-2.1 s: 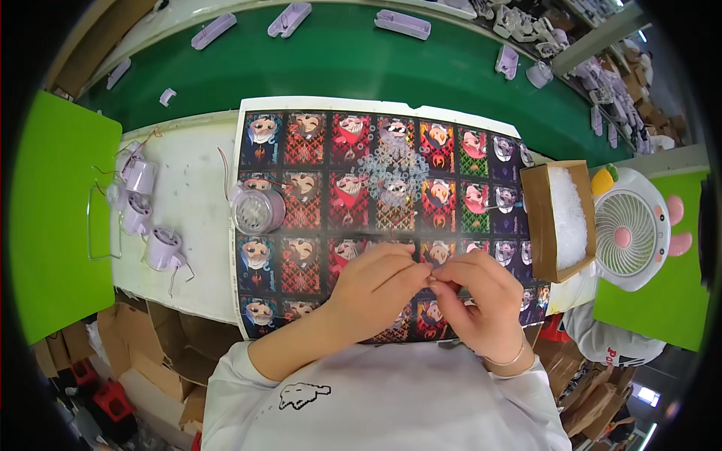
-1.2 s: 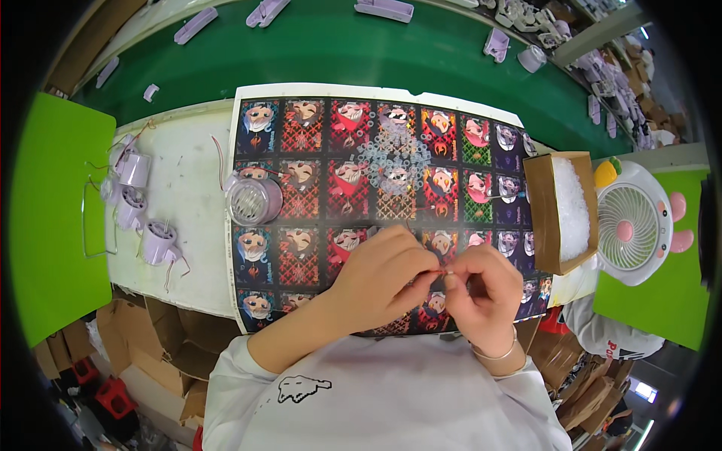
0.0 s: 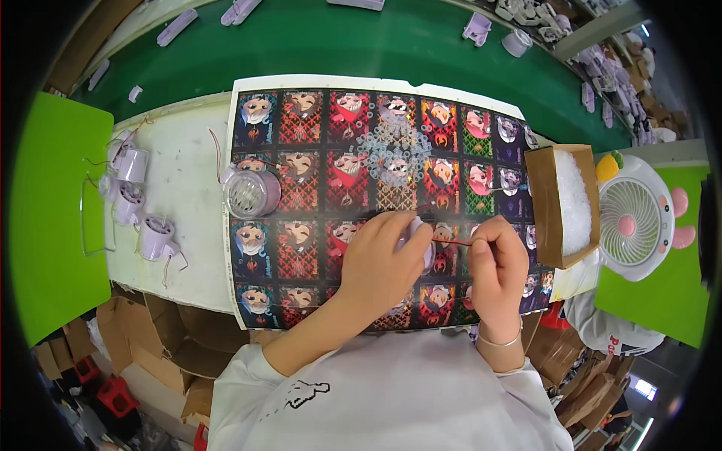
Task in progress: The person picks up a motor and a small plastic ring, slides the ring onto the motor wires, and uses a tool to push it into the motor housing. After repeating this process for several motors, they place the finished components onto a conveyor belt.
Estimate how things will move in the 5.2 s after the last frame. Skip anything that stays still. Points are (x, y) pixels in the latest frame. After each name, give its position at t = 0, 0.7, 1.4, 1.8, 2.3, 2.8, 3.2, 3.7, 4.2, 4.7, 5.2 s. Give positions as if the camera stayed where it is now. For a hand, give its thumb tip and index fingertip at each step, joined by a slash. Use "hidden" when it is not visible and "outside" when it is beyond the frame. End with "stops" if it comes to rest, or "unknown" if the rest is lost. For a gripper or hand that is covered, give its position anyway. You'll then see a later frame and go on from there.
lilac motor housing with wires: (417, 244) (426, 256) (428, 255) (428, 256) (430, 254) (430, 255) (424, 256) stops
left hand: (418, 250)/(423, 226) (418, 244)/(436, 220) (417, 241)/(437, 217) (418, 242)/(439, 216) (425, 242)/(439, 218) (424, 243)/(438, 215) (421, 243)/(436, 215) (421, 242)/(436, 219) (417, 246)/(432, 219) stops
right hand: (473, 243)/(473, 247) (454, 250)/(459, 233) (452, 245)/(448, 228) (447, 253)/(441, 236) (454, 248)/(458, 243) (444, 255)/(446, 251) (449, 250)/(450, 244) (478, 229)/(482, 224) (448, 254)/(448, 233) (441, 262)/(438, 247) (445, 250)/(446, 231)

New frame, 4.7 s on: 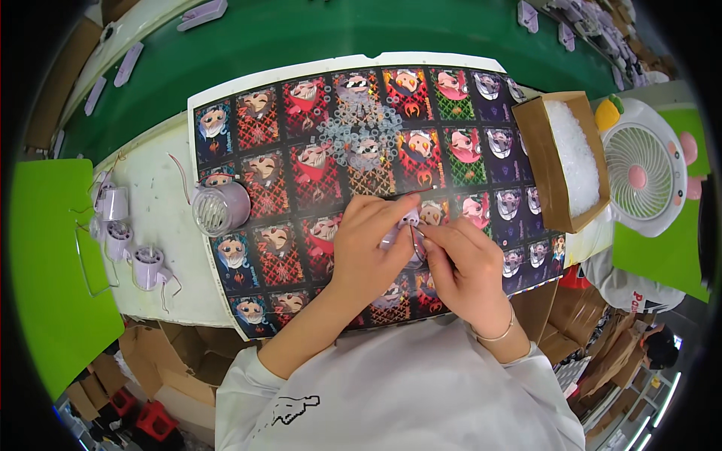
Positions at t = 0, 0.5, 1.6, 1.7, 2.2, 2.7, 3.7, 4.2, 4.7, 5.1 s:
lilac motor housing with wires: (408, 238) (409, 238) (383, 258) (385, 252) hidden hidden (399, 251) (406, 245) stops
thin metal tool with blue end: (490, 154) (490, 154) (490, 154) (490, 154) (490, 154) (490, 154) (490, 154) (469, 190) (436, 275) (444, 255)
small translucent plastic ring: hidden hidden (427, 153) (430, 149) (437, 267) (444, 260) hidden hidden hidden hidden
left hand: (403, 232)/(413, 197) (400, 227)/(412, 195) (387, 282)/(389, 272) (401, 281)/(410, 272) (418, 270)/(431, 250) (420, 270)/(436, 246) (396, 241)/(409, 212) (396, 245)/(414, 212) (395, 239)/(411, 212) (398, 236)/(406, 211)
right hand: (433, 245)/(425, 229) (434, 232)/(431, 211) (437, 163)/(433, 148) (434, 166)/(434, 158) (442, 268)/(442, 256) (446, 271)/(448, 245) (424, 226)/(415, 221) (447, 203)/(456, 198) (415, 258)/(428, 259) (426, 246)/(430, 243)

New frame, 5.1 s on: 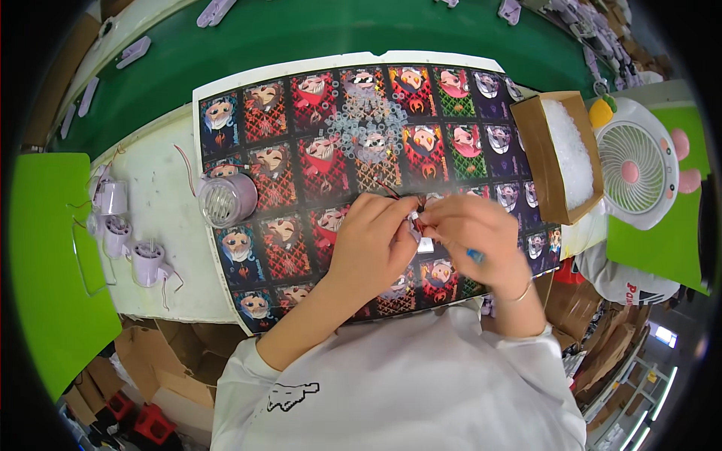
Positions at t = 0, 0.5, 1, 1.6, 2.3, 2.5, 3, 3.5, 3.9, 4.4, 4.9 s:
lilac motor housing with wires: (412, 233) (410, 243) (412, 249) (410, 246) (408, 240) (406, 240) (413, 240) (405, 246) (406, 244) (408, 243) (256, 101)
thin metal tool with blue end: (453, 242) (435, 224) (421, 227) (401, 232) (410, 211) (415, 201) (478, 165) (450, 111) (450, 111) (450, 111) (456, 152)
left hand: (404, 227)/(412, 203) (398, 231)/(409, 209) (403, 239)/(415, 220) (383, 221)/(395, 222) (384, 224)/(395, 215) (380, 226)/(391, 216) (389, 219)/(409, 196) (405, 219)/(415, 192) (401, 219)/(416, 194) (397, 216)/(414, 190) (256, 81)/(258, 65)
right hand: (433, 236)/(437, 232) (439, 220)/(421, 222) (423, 224)/(420, 213) (406, 223)/(403, 209) (398, 226)/(396, 208) (407, 219)/(404, 202) (487, 190)/(477, 171) (427, 219)/(418, 205) (426, 222)/(419, 206) (418, 218)/(418, 201) (459, 164)/(460, 139)

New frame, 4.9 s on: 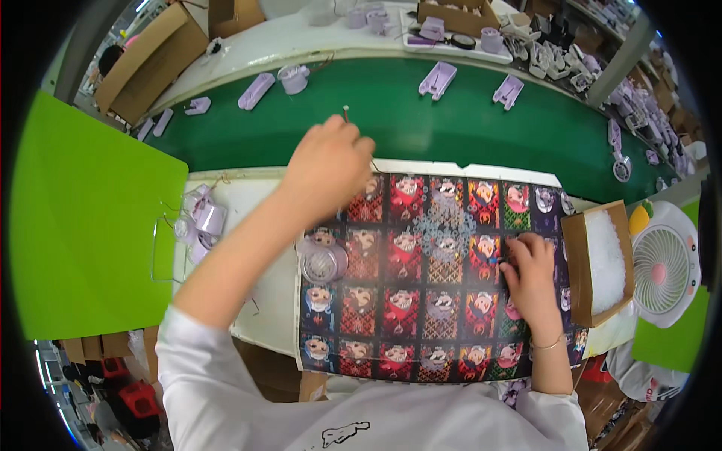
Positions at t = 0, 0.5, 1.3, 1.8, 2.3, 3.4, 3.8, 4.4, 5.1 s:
lilac motor housing with wires: (336, 215) (252, 133) stops
lilac motor housing with wires: (293, 79) (309, 140) (369, 333) hidden hidden (452, 320) (451, 316) (454, 311) (437, 306)
thin metal tool with blue end: (504, 260) (502, 246) (533, 244) (538, 252) stops
left hand: (359, 171)/(362, 157) (294, 77)/(290, 73) (359, 309)/(361, 299) (441, 348)/(446, 342) (462, 345)/(471, 335) (457, 289)/(463, 269) (454, 320)/(457, 299) (459, 322)/(460, 290) (439, 314)/(431, 291)
right hand: (508, 266)/(512, 245) (502, 261)/(506, 255) (518, 266)/(521, 254) (454, 272)/(456, 269) (484, 342)/(492, 332) (504, 319)/(507, 311) (509, 299)/(512, 291) (464, 323)/(471, 275) (509, 319)/(508, 301)

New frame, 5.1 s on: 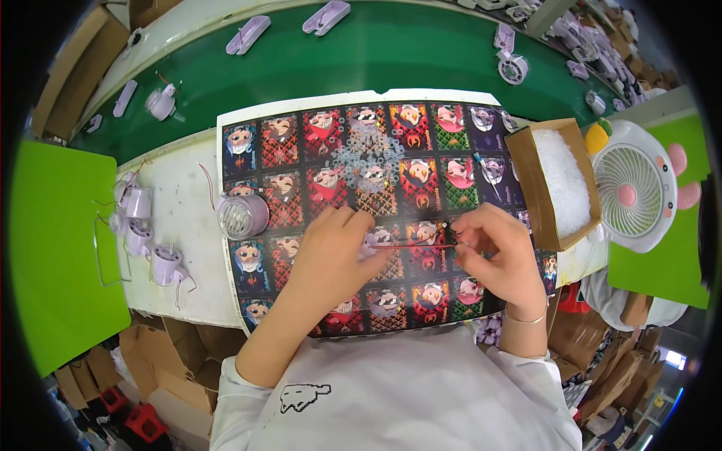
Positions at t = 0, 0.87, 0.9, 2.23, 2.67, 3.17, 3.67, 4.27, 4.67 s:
lilac motor housing with wires: (372, 242) (619, 328) (622, 331) hidden hidden hidden hidden hidden hidden
lilac motor housing with wires: (513, 70) (513, 70) (513, 70) (451, 60) (454, 55) (394, 303) hidden hidden hidden
left hand: (383, 254)/(368, 230) (392, 257)/(403, 236) (378, 252)/(390, 240) (446, 37)/(438, 42) (441, 22)/(443, 17) (365, 274)/(372, 257) (401, 282)/(411, 274) (430, 272)/(439, 253) (435, 283)/(450, 260)
right hand: (463, 250)/(458, 229) (614, 316)/(622, 316) (628, 323)/(629, 326) (633, 269)/(635, 263) (632, 260)/(634, 260) (610, 309)/(615, 313) (454, 188)/(456, 174) (450, 270)/(460, 254) (459, 277)/(460, 274)

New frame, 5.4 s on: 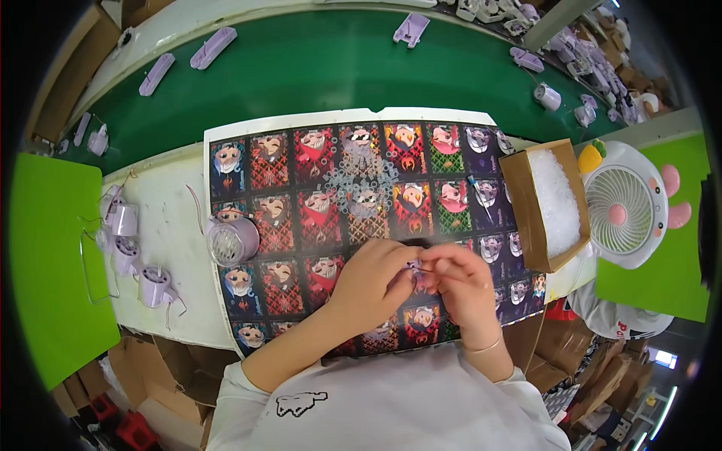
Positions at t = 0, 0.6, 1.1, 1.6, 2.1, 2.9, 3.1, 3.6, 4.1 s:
lilac motor housing with wires: (414, 271) (407, 274) (405, 270) (411, 272) (410, 272) (380, 282) (372, 283) (380, 283) (387, 284)
thin metal tool with blue end: (481, 198) (482, 192) (451, 286) (428, 297) (491, 223) (494, 223) (494, 223) (494, 223) hidden
small translucent plastic ring: hidden hidden hidden hidden hidden (395, 191) (397, 210) (405, 287) hidden
left hand: (408, 275)/(417, 252) (405, 273)/(420, 250) (403, 271)/(413, 244) (402, 264)/(412, 239) (398, 260)/(413, 241) (373, 300)/(386, 284) (381, 294)/(387, 273) (390, 296)/(401, 281) (382, 275)/(389, 260)
right hand: (436, 262)/(429, 251) (477, 202)/(484, 195) (443, 286)/(458, 287) (423, 292)/(423, 286) (477, 232)/(475, 227) (397, 214)/(395, 209) (409, 225)/(409, 222) (415, 297)/(409, 286) (444, 264)/(444, 244)

